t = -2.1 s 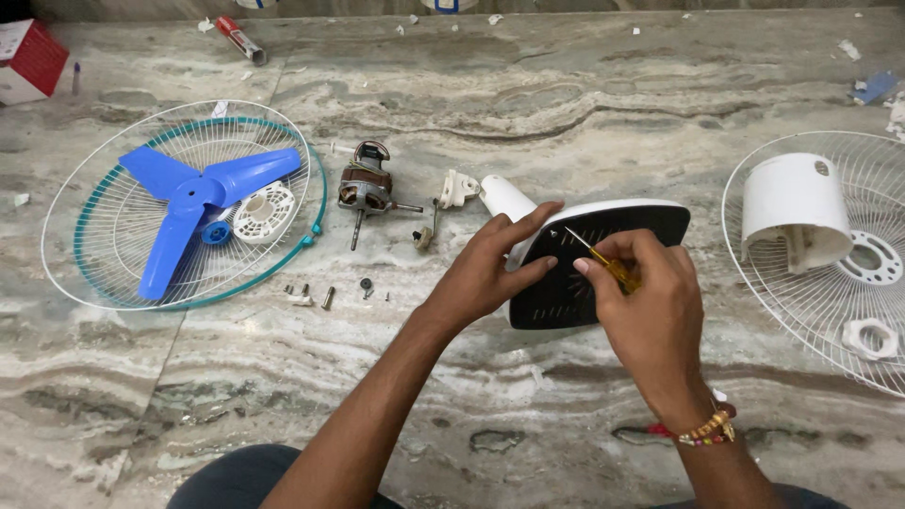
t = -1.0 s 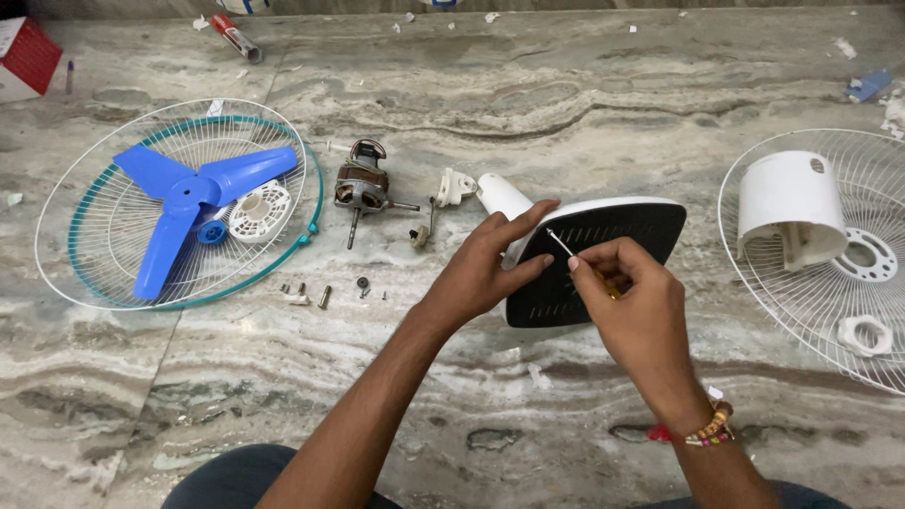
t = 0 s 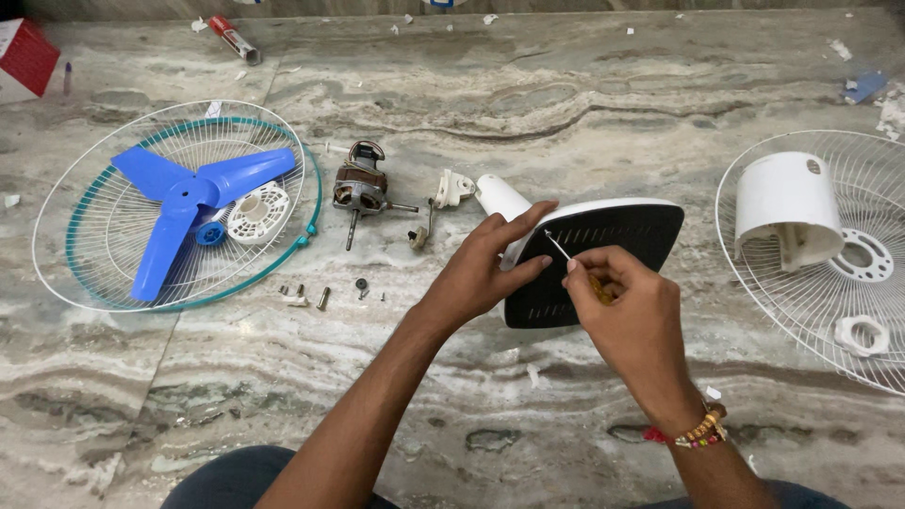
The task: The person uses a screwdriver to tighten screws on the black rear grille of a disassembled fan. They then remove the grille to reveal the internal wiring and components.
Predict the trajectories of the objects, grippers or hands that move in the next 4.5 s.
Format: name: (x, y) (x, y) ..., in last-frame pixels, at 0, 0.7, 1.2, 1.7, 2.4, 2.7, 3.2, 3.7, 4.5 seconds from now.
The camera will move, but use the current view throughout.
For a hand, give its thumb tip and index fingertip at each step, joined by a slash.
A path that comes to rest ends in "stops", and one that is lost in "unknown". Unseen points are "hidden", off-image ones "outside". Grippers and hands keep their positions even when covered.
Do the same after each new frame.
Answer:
black vented base plate: (590, 263) (591, 263) (589, 264) (592, 264) (603, 267) (607, 268) (610, 268) (610, 268) (604, 263)
white fan base with neck: (540, 219) (540, 219) (538, 220) (539, 220) (547, 224) (551, 226) (552, 226) (553, 226) (564, 216)
left hand: (547, 268)/(552, 202) (548, 268)/(553, 201) (547, 269)/(552, 203) (548, 269)/(553, 203) (556, 275)/(565, 209) (562, 277)/(572, 212) (564, 279)/(574, 214) (559, 281)/(570, 217) (542, 271)/(545, 210)
right hand: (573, 269)/(575, 265) (569, 265)/(575, 260) (571, 267)/(577, 256) (566, 259)/(580, 260) (555, 249)/(566, 246) (556, 247)/(569, 249) (565, 245)/(568, 253) (563, 247)/(577, 246) (561, 253)/(572, 247)

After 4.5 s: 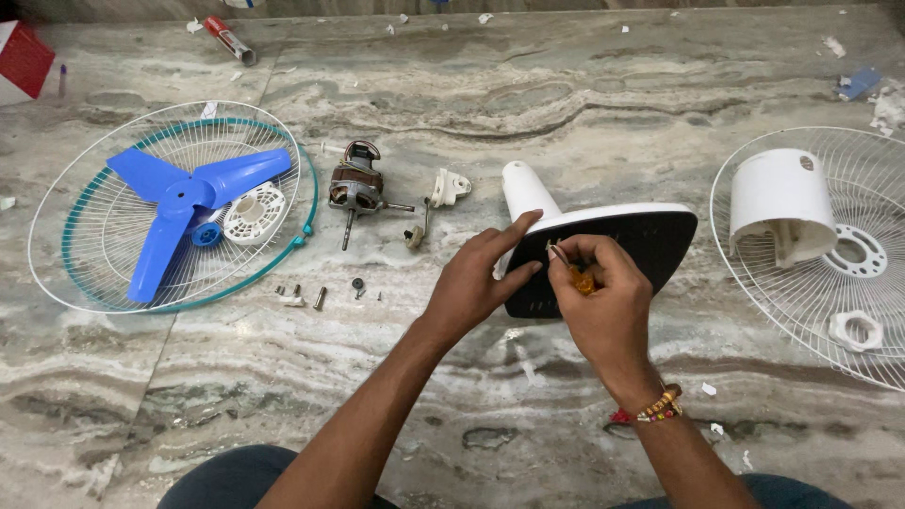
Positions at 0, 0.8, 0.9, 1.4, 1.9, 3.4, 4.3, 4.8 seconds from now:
yellow-handled screwdriver: (578, 277) (585, 278) (593, 275) (628, 253) (618, 262) (609, 277) stops
small metal screws: (550, 246) (558, 252) (559, 250) (566, 240) (562, 255) hidden hidden (389, 332)
left hand: (537, 271)/(538, 211) (523, 267)/(513, 212) (524, 267)/(515, 211) (565, 266)/(564, 229) (555, 262)/(556, 248) (385, 294)/(385, 287) (390, 293)/(381, 280) (354, 282)/(354, 279)
right hand: (554, 253)/(565, 247) (561, 260)/(570, 246) (571, 255)/(579, 245) (581, 245)/(572, 242) (578, 257)/(565, 262) (573, 274)/(557, 292) stops

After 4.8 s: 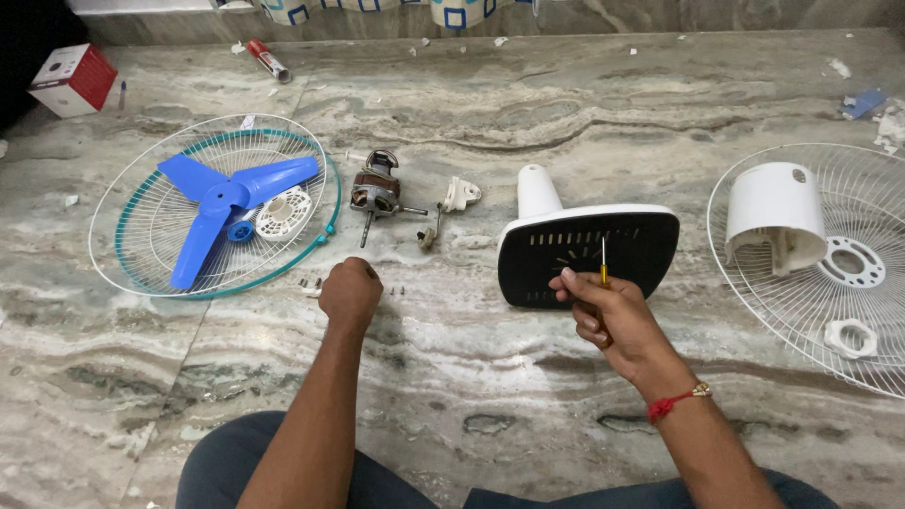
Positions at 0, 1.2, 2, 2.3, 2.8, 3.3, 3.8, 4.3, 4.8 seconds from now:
yellow-handled screwdriver: (604, 274) (602, 275) (612, 272) (632, 272) (691, 306) (674, 317) (613, 383) stops
white fan base with neck: (559, 212) (559, 212) (559, 212) (559, 212) (559, 212) (559, 212) (559, 212) (582, 207) (567, 196)
left hand: (370, 279)/(370, 277) (380, 283)/(364, 277) (387, 250)/(372, 255) (392, 228)/(380, 226) (461, 283)/(449, 279) (515, 303)/(503, 269) (524, 309)/(512, 265) (550, 304)/(516, 244) (521, 280)/(491, 234)
right hand: (568, 271)/(556, 292) (567, 272)/(557, 292) (577, 266)/(565, 286) (596, 273)/(588, 283) (645, 309)/(655, 318) (654, 324)/(659, 323) (606, 367)/(626, 356) (673, 263)/(731, 234) (630, 275)/(666, 241)

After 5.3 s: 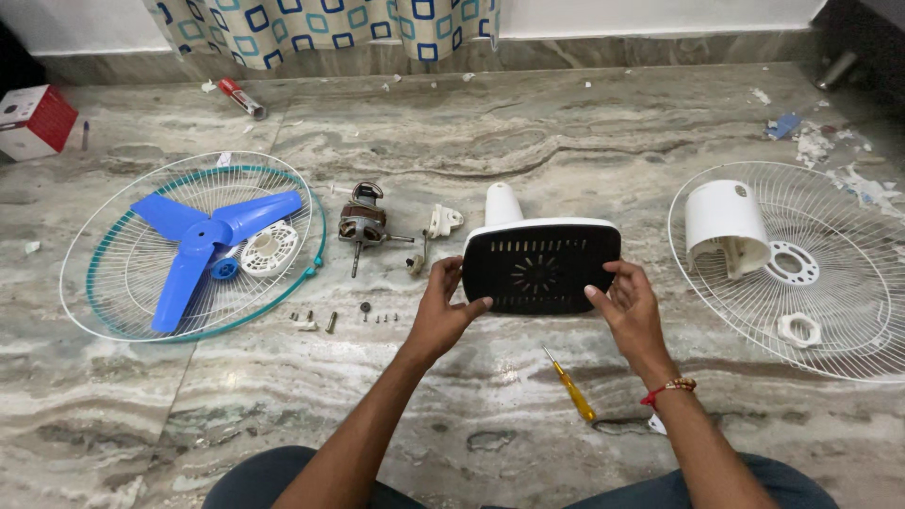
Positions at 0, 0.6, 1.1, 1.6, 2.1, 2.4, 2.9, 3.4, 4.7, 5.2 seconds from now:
black vented base plate: (540, 270) (544, 272) (545, 286) (544, 297) (570, 332) (590, 331) (574, 267) (573, 229) (800, 239) (806, 318)
white fan base with neck: (520, 223) (524, 225) (526, 231) (537, 251) stops
left hand: (488, 301)/(461, 260) (488, 309)/(464, 257) (480, 294)/(462, 278) (472, 295)/(468, 281) (472, 302)/(473, 293) (490, 323)/(498, 317) (462, 280)/(467, 252) (481, 275)/(468, 221) (434, 246)/(430, 228) (434, 249)/(432, 230)
right hand: (590, 293)/(607, 269) (597, 294)/(623, 260) (590, 297)/(626, 259) (592, 303)/(622, 263) (682, 316)/(651, 305) (670, 316)/(665, 291) (671, 278)/(672, 248) (655, 276)/(658, 249) (775, 305)/(776, 296) (787, 329)/(776, 316)

